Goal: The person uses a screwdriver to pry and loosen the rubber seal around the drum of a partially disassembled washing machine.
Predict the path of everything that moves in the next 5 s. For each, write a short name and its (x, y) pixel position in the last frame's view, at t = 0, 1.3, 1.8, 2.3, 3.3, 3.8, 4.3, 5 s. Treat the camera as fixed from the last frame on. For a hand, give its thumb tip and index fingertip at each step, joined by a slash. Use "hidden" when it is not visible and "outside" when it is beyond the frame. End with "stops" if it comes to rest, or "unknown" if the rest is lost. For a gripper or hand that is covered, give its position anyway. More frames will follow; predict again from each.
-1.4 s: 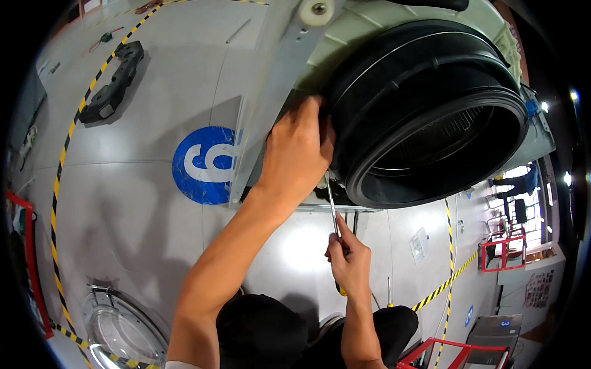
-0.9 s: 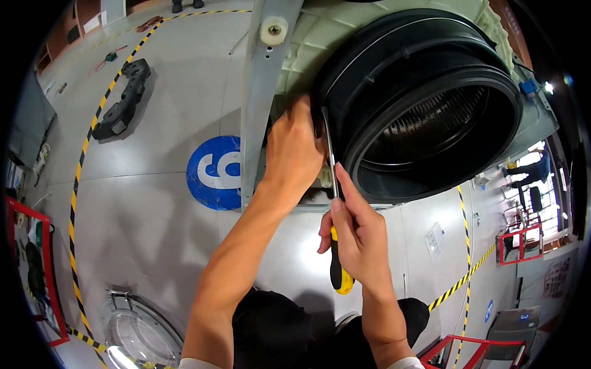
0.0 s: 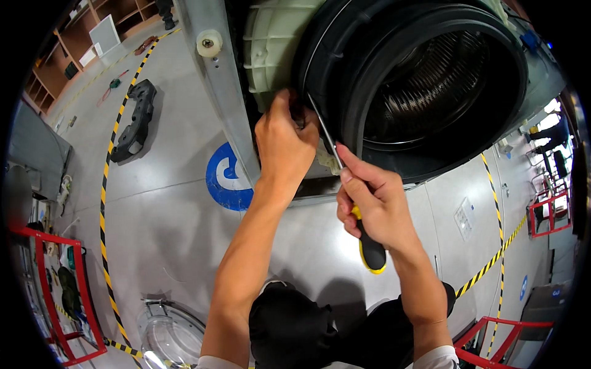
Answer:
yellow and black flathead screwdriver: (352, 198) (363, 196) (349, 199) (359, 180) (374, 166) (374, 174) (387, 175) (362, 173)
left hand: (306, 110)/(294, 95) (304, 106)/(294, 94) (305, 107)/(295, 94) (310, 112)/(301, 97) (307, 108)/(295, 95) (306, 107)/(294, 93) (308, 96)/(298, 85) (295, 87)/(290, 80)
right hand: (343, 177)/(329, 149) (355, 154)/(327, 142) (342, 173)/(327, 151) (361, 175)/(342, 135) (362, 146)/(342, 115) (359, 134)/(337, 106) (364, 137)/(345, 105) (347, 134)/(324, 104)

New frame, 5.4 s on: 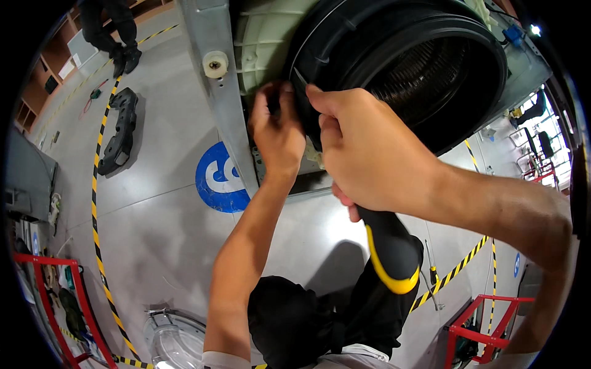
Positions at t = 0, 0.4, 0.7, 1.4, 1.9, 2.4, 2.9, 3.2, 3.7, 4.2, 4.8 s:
yellow and black flathead screwdriver: (356, 180) (398, 160) (403, 154) (391, 134) (366, 172) (267, 186) (216, 182) (206, 178) (292, 202) (257, 194) (228, 187)
left hand: (284, 88)/(284, 85) (290, 85)/(290, 84) (289, 84)/(289, 85) (310, 106)/(294, 87) (429, 279)/(438, 276) (302, 301)/(277, 280) (172, 267)/(181, 253) (152, 253)/(165, 240) (327, 286)/(311, 275) (242, 284)/(253, 258) (190, 272)/(211, 247)
right hand: (329, 137)/(308, 108) (373, 146)/(330, 96) (378, 141)/(353, 109) (382, 129)/(363, 112) (336, 129)/(326, 102) (262, 123)/(281, 105) (239, 134)/(265, 107) (230, 139)/(266, 100) (283, 144)/(289, 103) (261, 151)/(276, 112) (246, 147)/(278, 96)

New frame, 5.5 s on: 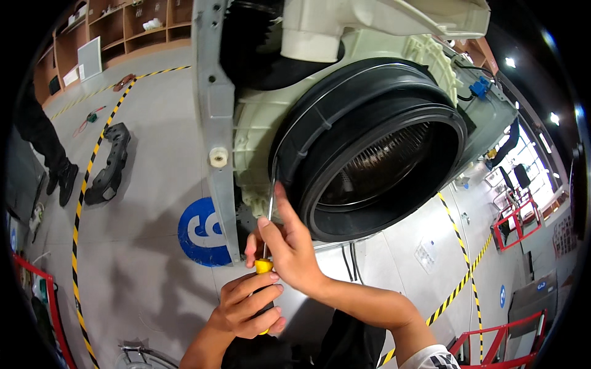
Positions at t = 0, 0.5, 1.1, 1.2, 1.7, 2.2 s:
yellow and black flathead screwdriver: (265, 261) (281, 263) (293, 256) (292, 255) (287, 253) (273, 255)
left hand: (285, 315)/(276, 309) (317, 335)/(300, 312) (271, 153)/(268, 136) (270, 146)/(266, 134) (266, 139)/(262, 130) (273, 226)/(275, 222)
right hand: (260, 224)/(265, 190) (286, 283)/(263, 273) (304, 265)/(277, 261) (303, 264)/(277, 261) (302, 261)/(278, 258) (279, 267)/(261, 269)

